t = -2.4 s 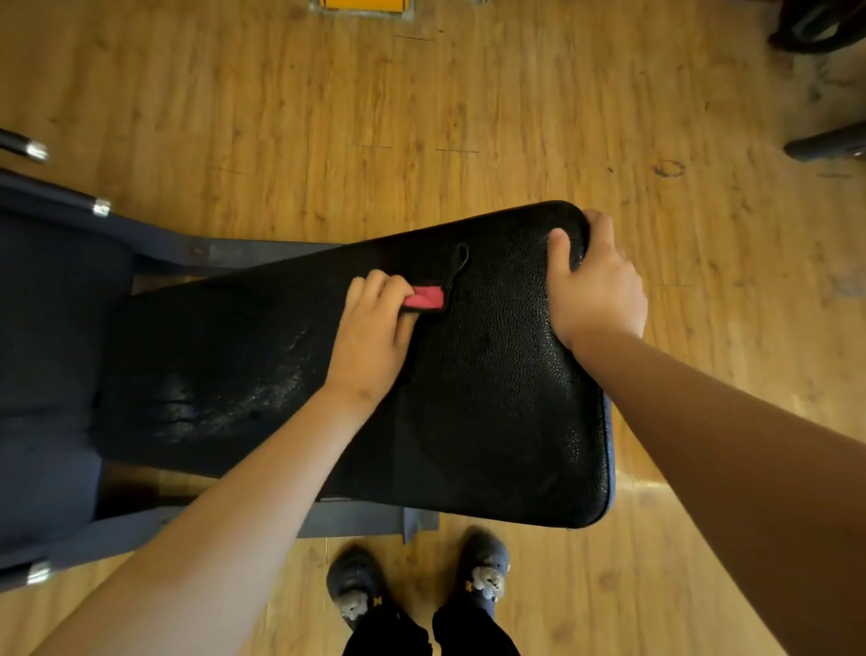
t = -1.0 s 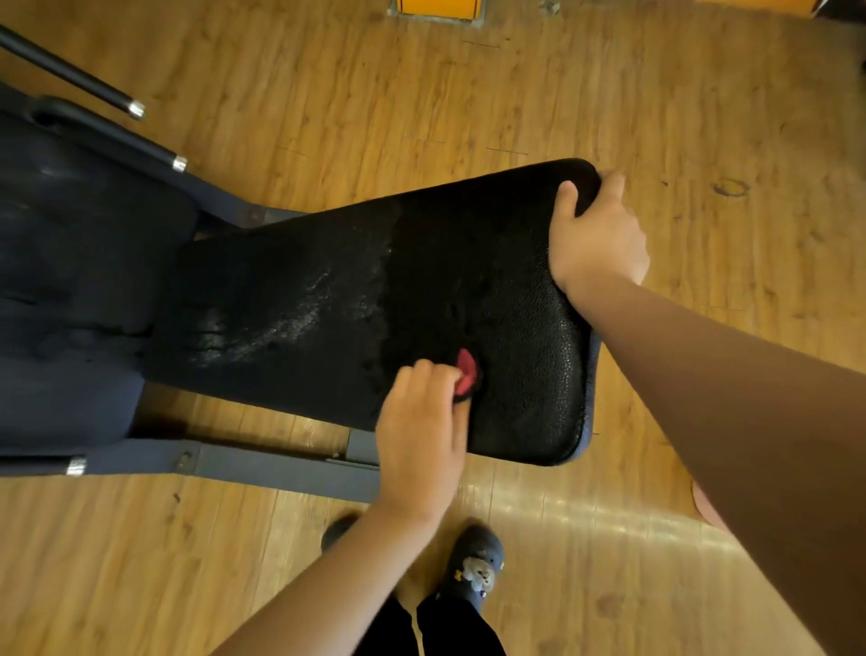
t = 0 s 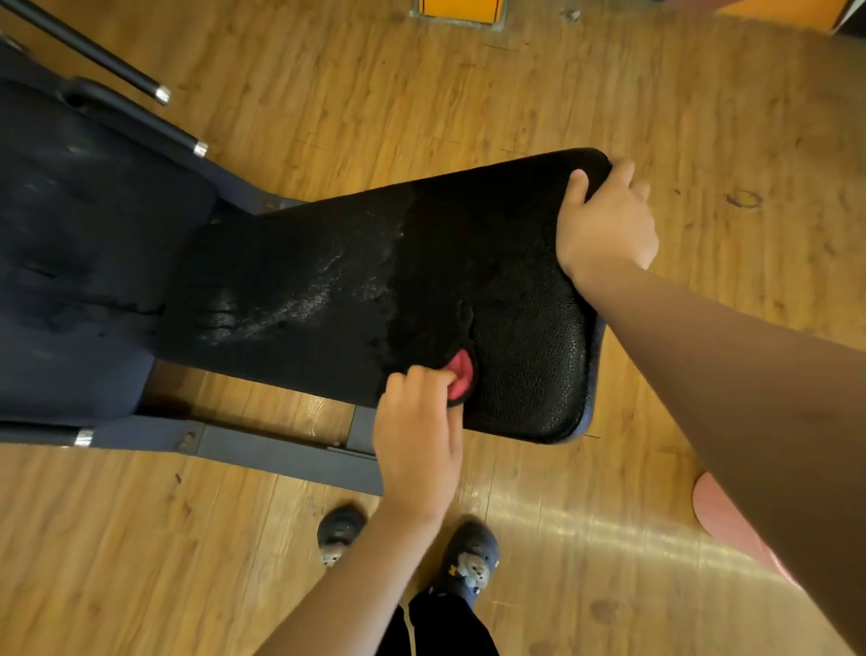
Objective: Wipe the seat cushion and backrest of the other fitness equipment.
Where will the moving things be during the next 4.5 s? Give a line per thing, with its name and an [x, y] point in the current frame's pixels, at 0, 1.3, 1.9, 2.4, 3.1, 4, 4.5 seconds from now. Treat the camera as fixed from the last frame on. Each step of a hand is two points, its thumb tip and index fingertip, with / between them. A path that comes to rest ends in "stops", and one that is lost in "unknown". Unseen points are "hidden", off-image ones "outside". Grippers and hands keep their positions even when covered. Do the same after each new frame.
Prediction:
pink cleaning cloth with black trim: [459, 375] [398, 309] [381, 252] [392, 229] [434, 198] [403, 180] [405, 184]
left hand: [448, 398]/[452, 385] [387, 325]/[392, 316] [373, 257]/[375, 253] [392, 233]/[393, 231] [429, 200]/[423, 198] [396, 168]/[389, 177] [401, 171]/[391, 173]
right hand: [587, 170]/[621, 162] [475, 256]/[480, 220] [477, 259]/[482, 221] [478, 252]/[482, 222] [476, 257]/[483, 226] [475, 259]/[481, 230] [398, 224]/[398, 173]

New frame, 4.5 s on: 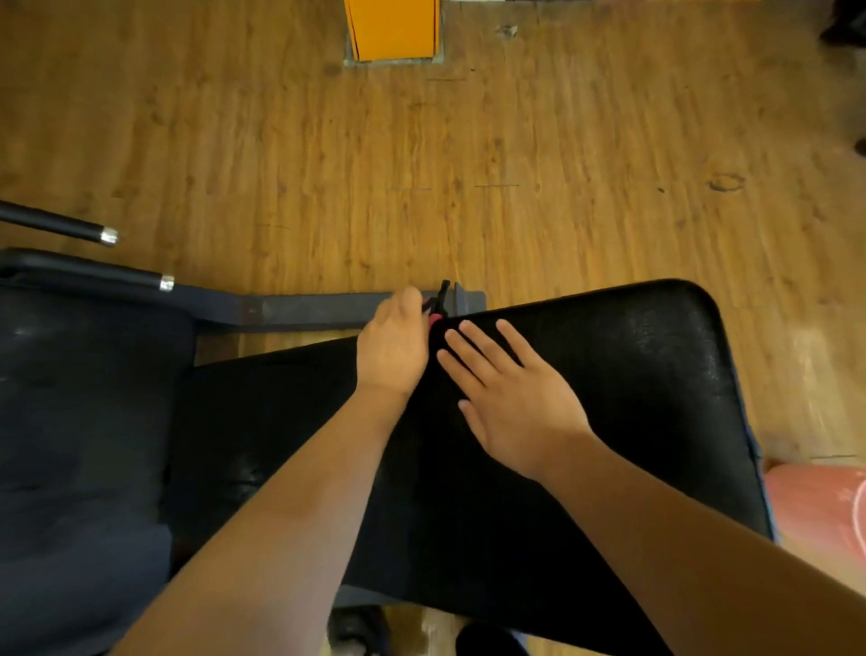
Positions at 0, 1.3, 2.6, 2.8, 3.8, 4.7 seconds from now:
pink cleaning cloth with black trim: [434, 318] [398, 321] [412, 369] [392, 365] [398, 417] [375, 480]
left hand: [428, 307]/[414, 306] [400, 318]/[401, 327] [415, 408]/[420, 367] [390, 403]/[399, 366] [394, 458]/[399, 418] [371, 524]/[378, 484]
right hand: [455, 393]/[440, 333] [460, 399]/[455, 349] [459, 398]/[454, 347] [460, 397]/[453, 348] [451, 396]/[438, 341] [452, 396]/[437, 341]

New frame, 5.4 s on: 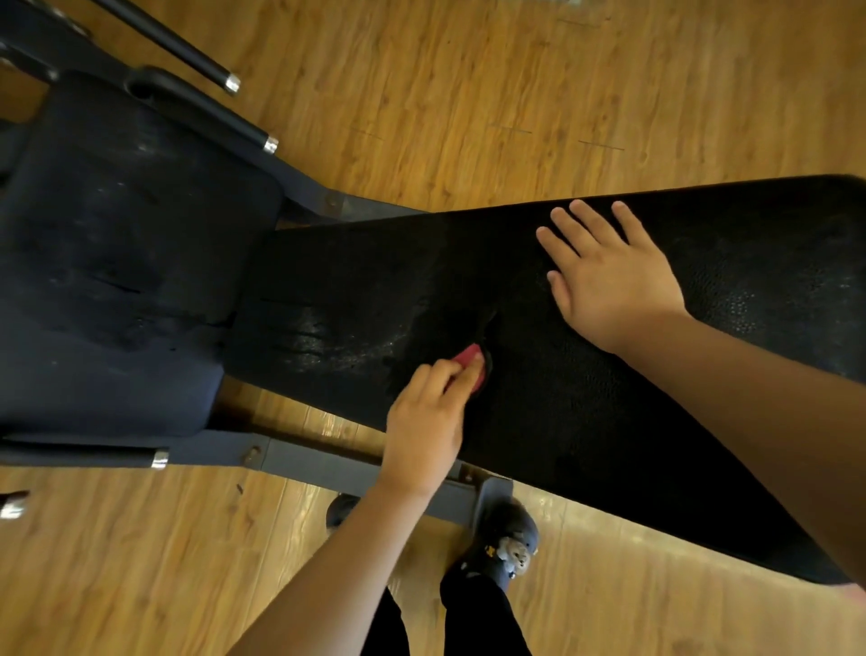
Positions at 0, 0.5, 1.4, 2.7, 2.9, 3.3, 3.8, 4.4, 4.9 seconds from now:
pink cleaning cloth with black trim: [468, 358] [387, 352] [351, 356] [410, 300] [422, 293] [418, 279] [435, 248] [452, 220] [511, 203]
left hand: [457, 396]/[472, 362] [383, 391]/[391, 357] [353, 398]/[354, 358] [411, 336]/[412, 299] [425, 328]/[426, 297] [411, 317]/[416, 281] [417, 277]/[431, 246] [437, 251]/[452, 222] [486, 201]/[509, 197]
right hand: [551, 266]/[547, 217] [442, 325]/[438, 277] [439, 325]/[437, 275] [448, 327]/[450, 287] [446, 327]/[450, 285] [452, 336]/[445, 292] [456, 342]/[452, 315] [459, 349]/[452, 313] [461, 359]/[451, 315]

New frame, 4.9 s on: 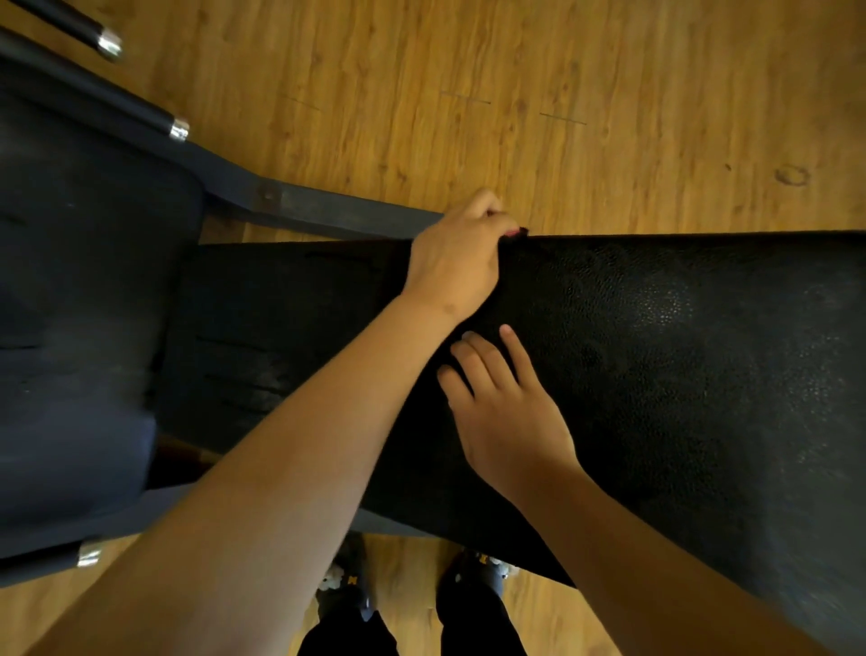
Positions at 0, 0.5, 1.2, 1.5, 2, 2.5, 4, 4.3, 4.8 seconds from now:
pink cleaning cloth with black trim: [520, 233] [459, 235] [382, 237] [365, 270] [309, 335] [329, 364] [273, 397] [282, 394] [318, 316]
left hand: [491, 233]/[516, 223] [402, 227]/[437, 230] [367, 281]/[388, 226] [348, 318]/[366, 269] [356, 349]/[357, 304] [362, 392]/[361, 341] [301, 423]/[292, 379] [308, 429]/[308, 383] [318, 355]/[330, 301]
right hand: [470, 421]/[454, 370] [466, 421]/[451, 367] [463, 412]/[453, 364] [462, 406]/[452, 362] [464, 402]/[454, 362] [461, 399]/[454, 363] [366, 369]/[367, 307] [362, 369]/[365, 306] [363, 369]/[374, 306]

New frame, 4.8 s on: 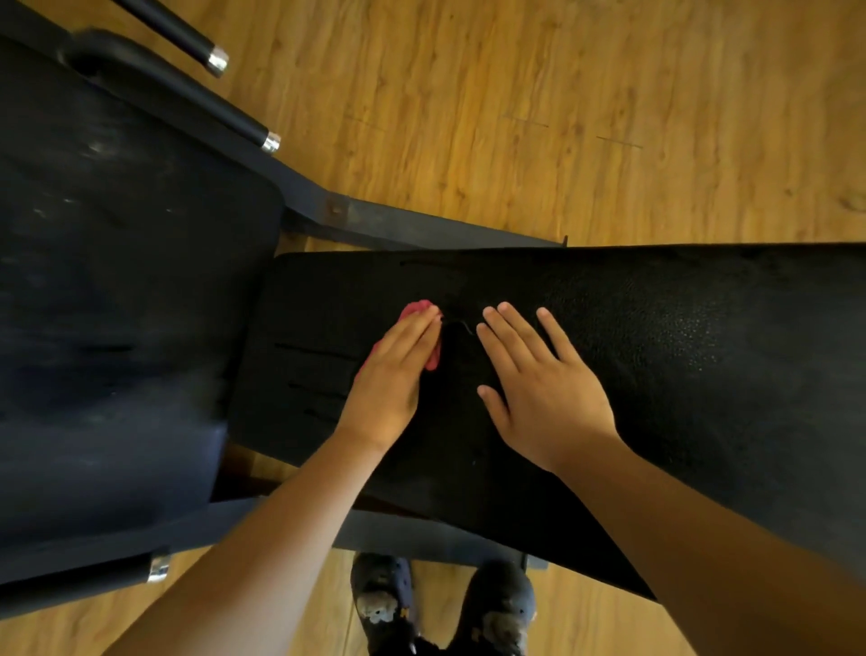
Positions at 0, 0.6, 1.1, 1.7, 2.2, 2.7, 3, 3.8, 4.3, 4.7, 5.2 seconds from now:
pink cleaning cloth with black trim: [419, 325] [448, 267] [438, 250] [415, 285] [417, 293] [421, 251] [385, 254] [347, 320] [324, 363] [351, 384] [310, 393]
left hand: [416, 365]/[435, 309] [439, 304]/[460, 254] [421, 266]/[447, 232] [465, 224]/[468, 249] [466, 233]/[463, 256] [404, 258]/[432, 244] [390, 275]/[399, 239] [355, 354]/[355, 312] [333, 394]/[333, 351] [346, 422]/[352, 373] [315, 441]/[314, 391]
right hand: [476, 380]/[487, 314] [480, 381]/[487, 318] [482, 379]/[488, 321] [481, 380]/[488, 329] [481, 382]/[488, 329] [480, 382]/[487, 326] [480, 382]/[488, 329] [469, 372]/[474, 322] [431, 358]/[427, 299] [433, 362]/[430, 306] [437, 360]/[437, 310]

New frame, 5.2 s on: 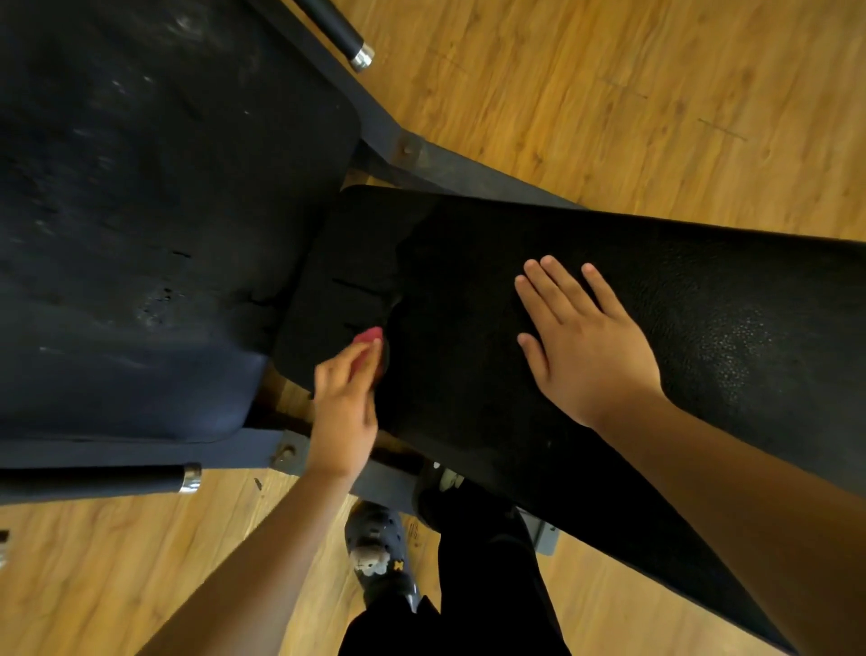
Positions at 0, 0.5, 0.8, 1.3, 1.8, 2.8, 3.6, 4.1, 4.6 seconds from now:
pink cleaning cloth with black trim: [368, 338] [369, 359] [304, 330] [311, 313] [347, 337] [400, 269] [402, 247] [379, 233] [370, 180]
left hand: [365, 389]/[373, 336] [367, 397]/[365, 355] [290, 362]/[292, 316] [320, 337]/[311, 305] [396, 306]/[395, 262] [439, 249]/[460, 200] [435, 185]/[465, 197] [412, 182]/[440, 198] [407, 192]/[433, 199]
right hand: [524, 328]/[529, 273] [527, 325]/[534, 274] [524, 330]/[534, 275] [525, 329]/[533, 275] [525, 331]/[534, 276] [525, 332]/[532, 277] [522, 334]/[531, 281] [520, 333]/[530, 281] [441, 226]/[452, 180]

